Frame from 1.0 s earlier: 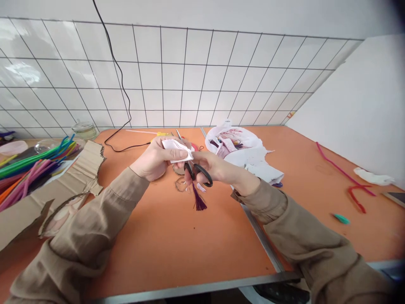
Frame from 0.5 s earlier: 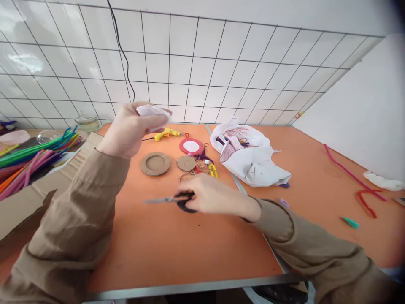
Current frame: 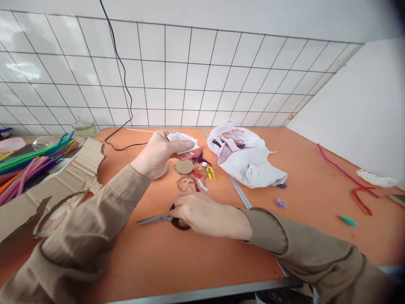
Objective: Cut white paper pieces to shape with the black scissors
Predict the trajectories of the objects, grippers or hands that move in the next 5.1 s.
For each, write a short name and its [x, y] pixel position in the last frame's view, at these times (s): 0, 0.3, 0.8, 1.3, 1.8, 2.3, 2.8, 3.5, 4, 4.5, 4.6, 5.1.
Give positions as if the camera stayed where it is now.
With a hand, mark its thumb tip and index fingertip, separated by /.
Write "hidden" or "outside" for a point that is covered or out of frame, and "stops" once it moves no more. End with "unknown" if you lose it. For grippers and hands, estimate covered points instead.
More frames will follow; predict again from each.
small folded white paper piece: [183, 141] [186, 146] [195, 157] [202, 152] [204, 151] [205, 152] [205, 151] [205, 158] [207, 160] [210, 160] [210, 159] [205, 149]
left hand: [199, 145]/[195, 147] [201, 151]/[197, 152] [202, 169]/[202, 171] [214, 161]/[208, 160] [210, 154]/[201, 162] [206, 146]/[204, 159] [203, 154]/[202, 154] [197, 142]/[202, 167] [207, 147]/[205, 173] [215, 156]/[203, 174] [214, 156]/[203, 173] [211, 150]/[197, 164]
right hand: [181, 216]/[181, 224] [192, 178]/[200, 186] [196, 160]/[202, 161] [204, 148]/[210, 153] [201, 152]/[200, 148] [203, 151]/[204, 151] [204, 151]/[203, 147] [208, 158]/[209, 156] [206, 158]/[207, 157] [209, 160]/[203, 154] [206, 159]/[202, 152] [205, 148]/[206, 153]

